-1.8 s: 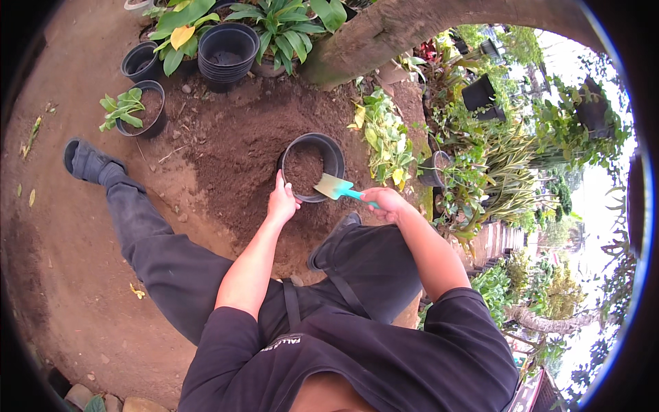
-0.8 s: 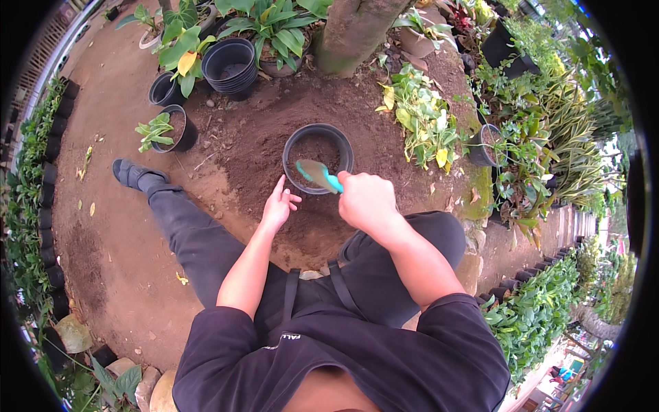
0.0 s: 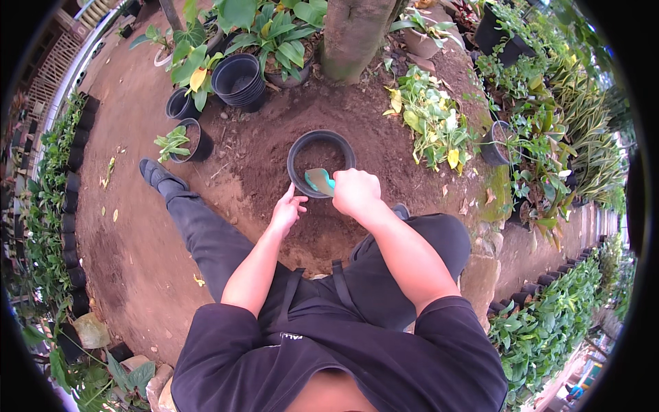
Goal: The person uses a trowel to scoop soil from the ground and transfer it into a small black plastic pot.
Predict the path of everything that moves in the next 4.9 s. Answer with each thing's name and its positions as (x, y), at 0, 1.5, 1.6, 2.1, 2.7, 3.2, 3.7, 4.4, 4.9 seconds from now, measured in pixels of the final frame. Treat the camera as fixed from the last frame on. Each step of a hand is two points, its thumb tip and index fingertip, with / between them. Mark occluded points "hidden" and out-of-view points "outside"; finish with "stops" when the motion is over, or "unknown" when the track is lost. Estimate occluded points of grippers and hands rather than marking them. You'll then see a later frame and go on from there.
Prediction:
teal garden trowel: (325, 183) (319, 179) (319, 176) (320, 171) (321, 169) (328, 162) (329, 165) (319, 174) (320, 178)
right hand: (343, 194)/(343, 190) (338, 193)/(340, 185) (340, 191)/(342, 183) (338, 187)/(341, 179) (337, 185)/(342, 178) (342, 177)/(349, 174) (342, 178)/(347, 176) (334, 189)/(337, 181) (336, 191)/(337, 182)

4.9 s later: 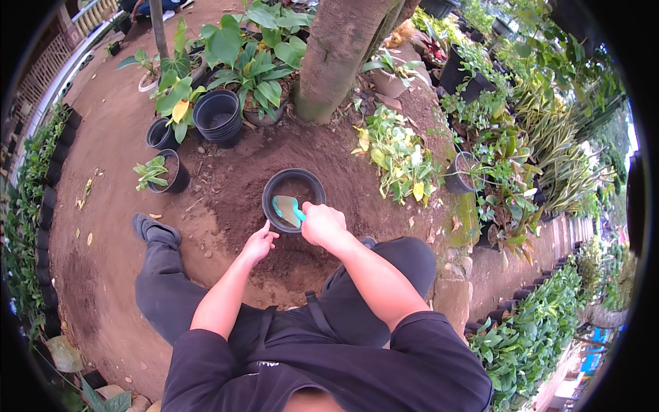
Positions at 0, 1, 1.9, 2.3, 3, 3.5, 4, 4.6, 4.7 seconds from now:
teal garden trowel: (293, 212) (303, 211) (307, 203) (307, 202) (306, 211) (299, 214) (303, 214) hidden hidden
left hand: (272, 236)/(266, 219) (264, 226)/(259, 213) (268, 216)/(261, 216) (267, 219)/(259, 215) (275, 271)/(256, 271) (275, 256)/(265, 249) (276, 252)/(268, 245) (279, 238)/(268, 233) (278, 237)/(267, 232)
right hand: (309, 224)/(309, 216) (323, 224)/(323, 215) (325, 213)/(328, 208) (325, 213)/(324, 206) (327, 222)/(325, 214) (315, 227)/(318, 220) (324, 224)/(322, 217) unknown

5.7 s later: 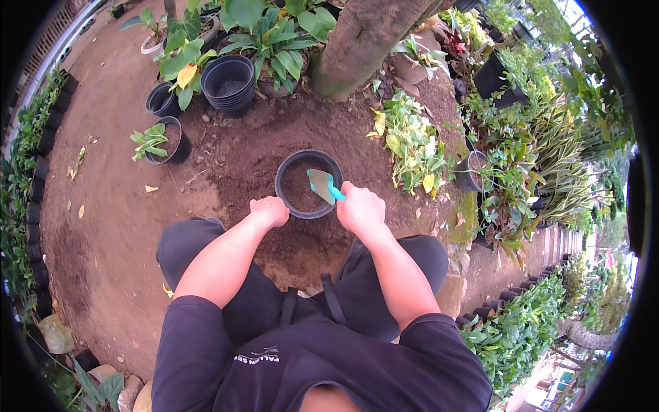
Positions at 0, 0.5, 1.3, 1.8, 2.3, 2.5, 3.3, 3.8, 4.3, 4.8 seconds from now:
teal garden trowel: (327, 188) (321, 196) (304, 196) (302, 193) (305, 193) (303, 192) (306, 194) (314, 188) (312, 191) (309, 197)
left hand: (288, 210)/(275, 208) (329, 200)/(339, 222) (309, 213)/(303, 227) (309, 214)/(299, 220) (312, 215)/(299, 222) (311, 215)/(298, 221) (318, 218)/(306, 227) (287, 194)/(275, 193) (282, 183)/(274, 183) (277, 180)/(273, 182)
right hand: (346, 203)/(349, 197) (328, 214)/(333, 206) outside (384, 376)/(395, 361) outside/(376, 403) (359, 407)/(381, 391) (312, 213)/(309, 228) (327, 207)/(331, 212) (326, 210)/(329, 209) (328, 218)/(332, 214)

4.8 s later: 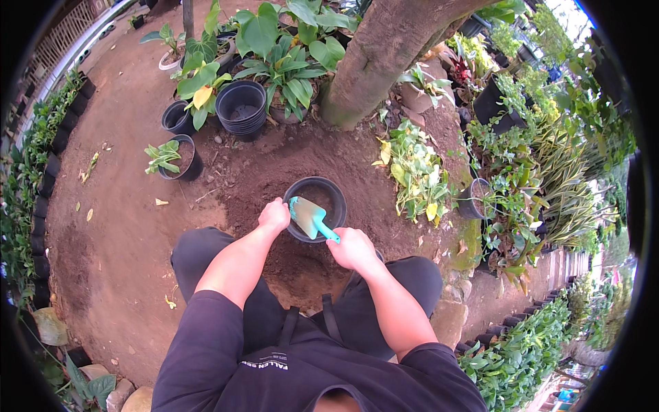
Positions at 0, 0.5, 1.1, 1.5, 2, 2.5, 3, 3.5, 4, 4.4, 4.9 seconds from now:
teal garden trowel: (314, 220) (314, 220) (314, 215) (323, 208) (330, 207) (331, 208) (331, 207) (328, 207) stops
left hand: (285, 203)/(280, 205) (282, 209)/(276, 204) (286, 219)/(274, 202) (289, 219)/(283, 208) (288, 225)/(278, 204) (286, 219)/(282, 205) (287, 221)/(281, 203) stops
right hand: (331, 241)/(335, 237) (330, 239)/(333, 235) (330, 232)/(334, 228) (335, 223)/(339, 225) (342, 221)/(342, 229) (340, 222)/(339, 229) (341, 222)/(339, 229) (338, 220)/(335, 229) stops

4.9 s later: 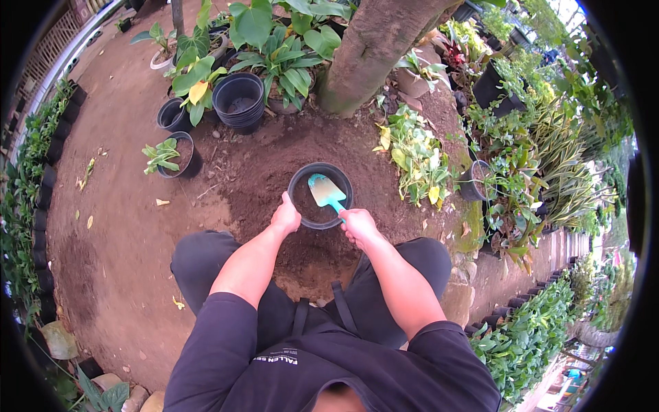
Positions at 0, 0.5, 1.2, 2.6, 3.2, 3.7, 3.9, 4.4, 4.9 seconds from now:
teal garden trowel: (331, 197) (331, 197) (328, 200) (346, 201) (329, 203) (325, 198) (337, 197) (320, 206) (321, 197)
right hand: (341, 211)/(339, 218) (342, 210)/(341, 218) (341, 217)/(345, 219) (366, 223)/(370, 220) (346, 219)/(348, 217) (338, 212)/(339, 211) (355, 208)/(356, 205) (316, 237)/(326, 222) (329, 214)/(332, 211)

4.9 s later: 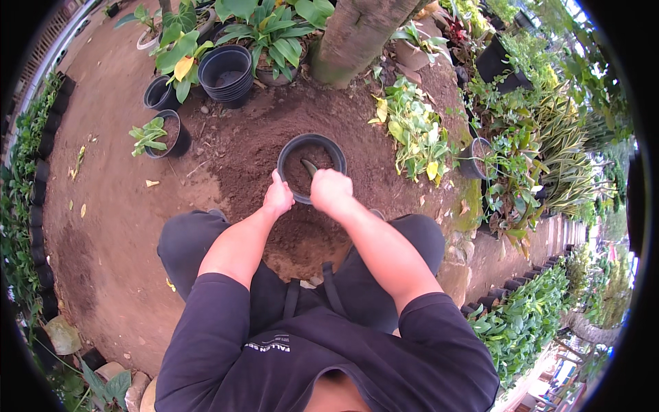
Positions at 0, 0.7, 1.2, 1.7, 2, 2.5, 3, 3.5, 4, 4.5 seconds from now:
teal garden trowel: (312, 171) (333, 179) (334, 172) (324, 179) (325, 176) (313, 180) (321, 181) (316, 178) (316, 179) (309, 181)
right hand: (321, 189)/(323, 186) (354, 199)/(355, 191) (351, 193)/(353, 186) (343, 199)/(342, 192) (344, 196)/(344, 190) (326, 206)/(327, 200) (335, 205)/(336, 199) (325, 205)/(327, 203) (323, 209)/(326, 202) (320, 210)/(323, 203)

